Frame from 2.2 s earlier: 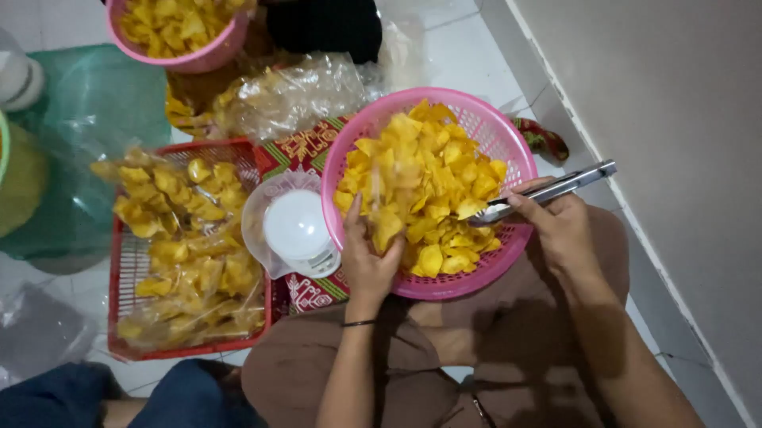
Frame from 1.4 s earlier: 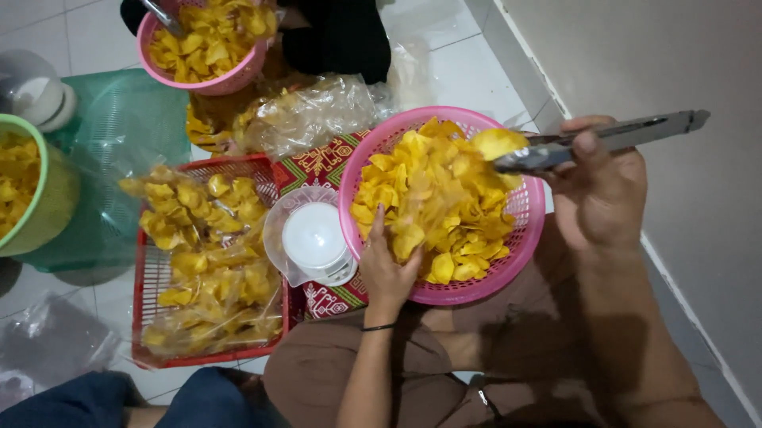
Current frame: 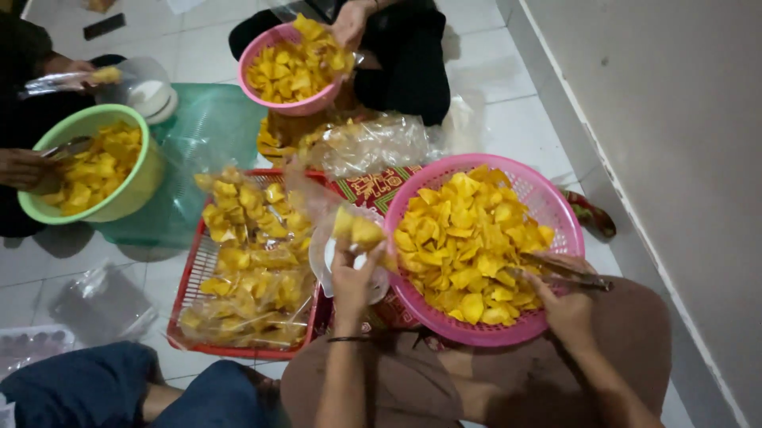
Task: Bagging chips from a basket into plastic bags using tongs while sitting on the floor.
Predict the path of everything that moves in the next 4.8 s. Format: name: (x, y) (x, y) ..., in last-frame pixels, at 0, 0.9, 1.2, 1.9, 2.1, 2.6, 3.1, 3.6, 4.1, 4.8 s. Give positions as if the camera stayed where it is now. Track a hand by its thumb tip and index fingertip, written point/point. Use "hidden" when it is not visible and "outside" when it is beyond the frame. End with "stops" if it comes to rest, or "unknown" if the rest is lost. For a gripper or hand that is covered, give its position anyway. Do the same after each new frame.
metal tongs: (557, 275) (553, 212) (547, 208) (540, 218) (525, 227) (527, 236) (546, 235) (557, 230) (511, 276) (569, 226)
clear plastic bag of chips: (348, 221) (349, 241) (349, 241) (349, 241) (349, 241) (349, 241) (351, 245) (342, 232) (324, 226) (397, 243)
left hand: (387, 250)/(359, 229) (368, 329)/(347, 301) (364, 314)/(350, 288) (375, 332)/(351, 296) (374, 327)/(356, 293) (382, 337)/(357, 310) (372, 289)/(344, 258) (371, 243)/(337, 223) (357, 239)/(331, 224) (441, 268)/(410, 245)
right hand: (523, 275)/(544, 267) (517, 230)/(537, 194) (513, 222)/(531, 196) (511, 236)/(526, 206) (495, 254)/(508, 213) (502, 263)/(510, 221) (501, 253)/(518, 215) (517, 249)/(529, 227) (497, 308)/(487, 257) (527, 242)/(535, 221)

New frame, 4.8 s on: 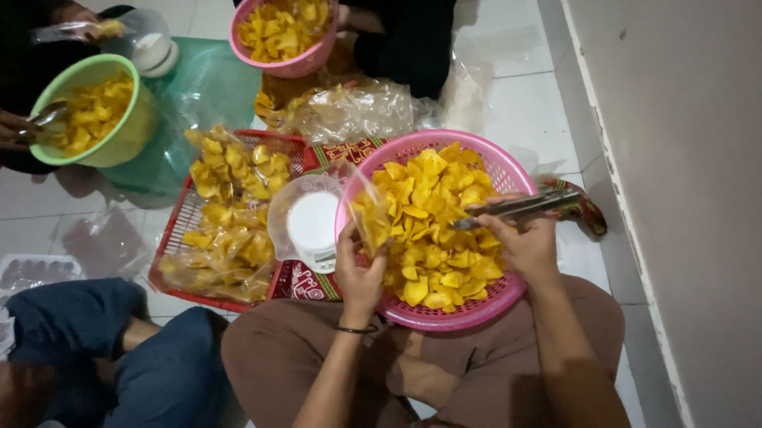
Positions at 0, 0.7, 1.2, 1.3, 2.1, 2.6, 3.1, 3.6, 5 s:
metal tongs: (518, 209) (597, 166) (522, 175) (525, 175) (562, 180) (533, 174) (522, 179) (570, 187) (572, 214)
clear plastic bag of chips: (369, 216) (405, 219) (407, 216) (406, 216) (408, 213) (409, 213) (405, 214) (401, 218) (282, 191)
left hand: (389, 244)/(359, 218) (396, 256)/(375, 224) (401, 255)/(380, 226) (400, 255)/(378, 226) (397, 252)/(373, 223) (395, 253)/(374, 222) (394, 252)/(373, 223) (392, 253)/(368, 220) (310, 213)/(280, 204)
right hand: (473, 223)/(485, 201) (528, 183)/(551, 151) (449, 194)/(472, 168) (449, 189)/(471, 159) (476, 182)/(510, 153) (458, 174)/(489, 147) (453, 186)/(475, 160) (494, 184)/(520, 164) (541, 207)/(554, 196)

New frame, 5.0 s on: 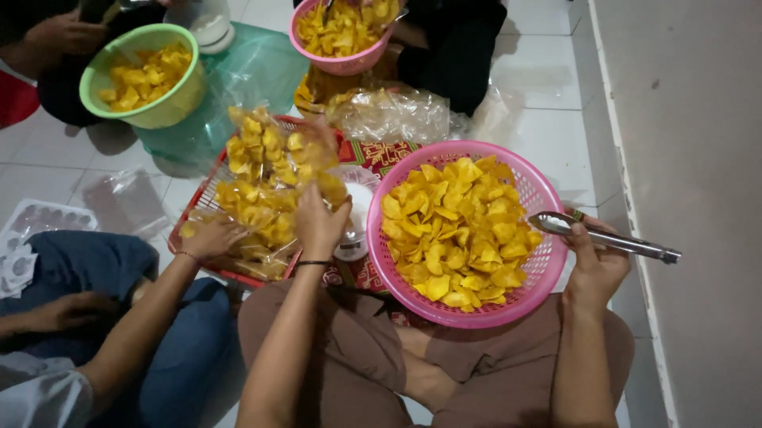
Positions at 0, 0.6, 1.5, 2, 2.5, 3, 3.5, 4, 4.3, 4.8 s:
metal tongs: (605, 238) (602, 237) (544, 245) (535, 241) (538, 246) stops
clear plastic bag of chips: (324, 176) (355, 186) (351, 199) stops
left hand: (349, 200)/(322, 186) (366, 200)/(330, 182) (372, 295)/(349, 262) (377, 295)/(349, 261) (373, 293)/(347, 261) (372, 298)/(348, 264) (370, 294)/(343, 263) (368, 294)/(343, 263) stops
right hand: (576, 227)/(589, 219) (571, 229)/(587, 219) (504, 249)/(543, 231) (499, 238)/(532, 236) (499, 245)/(538, 236) (499, 251)/(535, 243) (499, 248)/(538, 237) (499, 248)/(540, 237) (506, 249)/(543, 239) (505, 251)/(545, 234)

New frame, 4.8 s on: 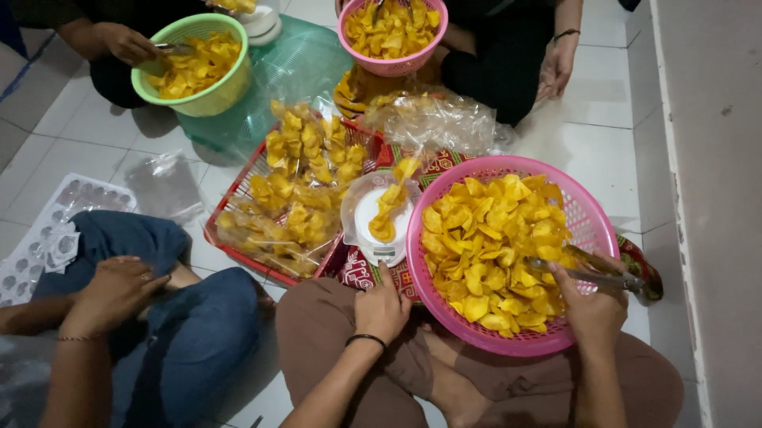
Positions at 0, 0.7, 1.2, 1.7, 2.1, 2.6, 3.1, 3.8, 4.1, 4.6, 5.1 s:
metal tongs: (588, 271) (588, 272) (588, 269) (591, 265) (586, 266) (584, 270) (589, 323) (493, 337) (503, 350) (717, 217) (665, 228)
clear plastic bag of chips: (392, 200) (392, 200) (393, 199) (388, 192) (285, 169) (293, 233) (274, 238) hidden hidden hidden hidden
left hand: (400, 295)/(377, 261) (400, 287)/(384, 280) (404, 161)/(391, 149) (392, 158)/(389, 151) (259, 123)/(258, 128) (289, 216)/(283, 215) (412, 294)/(387, 258) (472, 334)/(447, 269) (526, 381)/(516, 296) (485, 330)/(478, 304) (467, 323)/(465, 300)
right hand: (553, 269)/(598, 255) (548, 266)/(594, 258) (547, 263)/(590, 259) (547, 262)/(588, 262) (555, 265)/(598, 255) (551, 268)/(591, 259) (549, 322)/(579, 285) (589, 384)/(547, 334) (517, 383)/(512, 340) (689, 219)/(682, 225) (601, 255)/(603, 269)

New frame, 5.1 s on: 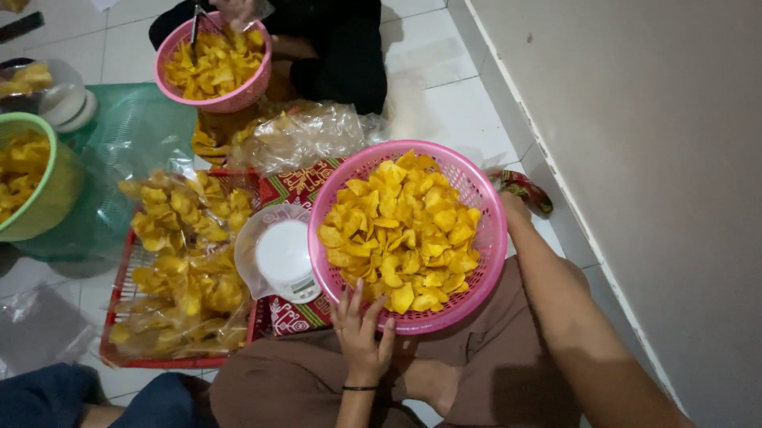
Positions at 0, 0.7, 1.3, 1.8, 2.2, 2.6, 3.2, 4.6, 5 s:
metal tongs: (523, 157) (493, 180) (518, 159) (494, 171) (522, 161) (555, 180) (574, 202) (568, 171) (594, 207)
empty clear plastic bag: hidden hidden (504, 213) (500, 212) (508, 192) (523, 207) (547, 211) (540, 199) (551, 208)
left hand: (393, 316)/(384, 296) (389, 315)/(382, 294) (386, 321)/(380, 298) (385, 320)/(380, 299) (395, 314)/(383, 294) (555, 257)/(552, 239) (540, 209)/(541, 212) (533, 210)/(541, 201) (533, 200)/(537, 193)
right hand: (489, 198)/(496, 209) (497, 199)/(498, 203) (508, 171)/(507, 180) (493, 191)/(496, 184) (513, 180)/(512, 180) (531, 196)/(535, 204) (552, 215)/(556, 222) (555, 185)/(556, 187) (570, 217)/(559, 204)

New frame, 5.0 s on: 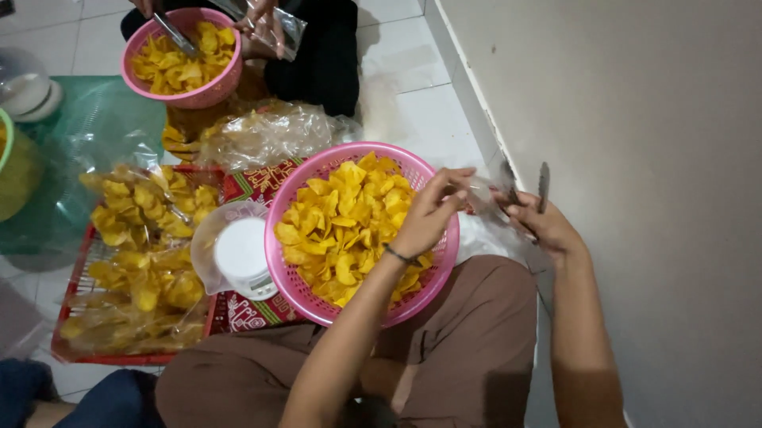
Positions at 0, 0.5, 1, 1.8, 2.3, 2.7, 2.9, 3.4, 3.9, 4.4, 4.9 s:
metal tongs: (527, 200) (464, 251) (470, 255) (491, 272) (516, 255) (567, 247) (578, 246) (546, 198) (547, 210) (451, 309) (493, 293)
empty clear plastic bag: (486, 200) (381, 239) (367, 283) (395, 304) (421, 308) (374, 332) (346, 313) (315, 263) (309, 255) (405, 336) (386, 358)
empty clear plastic bag: hidden hidden hidden hidden hidden hidden hidden (504, 221) (507, 218) (449, 206) (449, 206)
left hand: (465, 191)/(469, 185) (319, 260)/(320, 258) (298, 282)/(295, 287) (340, 345)/(336, 348) (351, 343)/(371, 322) (333, 338)/(341, 289) (297, 309)/(307, 290) (286, 299)/(280, 269) (309, 290)/(308, 261) (374, 357)/(380, 351) (335, 367)/(341, 364)
right hand: (506, 209)/(498, 198) (428, 268)/(443, 239) (425, 258)/(435, 254) (478, 249)/(477, 243) (500, 240)/(498, 232) (555, 227)/(558, 219) (597, 222)/(597, 218) (525, 214)/(528, 210) (522, 218)/(541, 228) (438, 353)/(417, 304) (468, 307)/(475, 314)

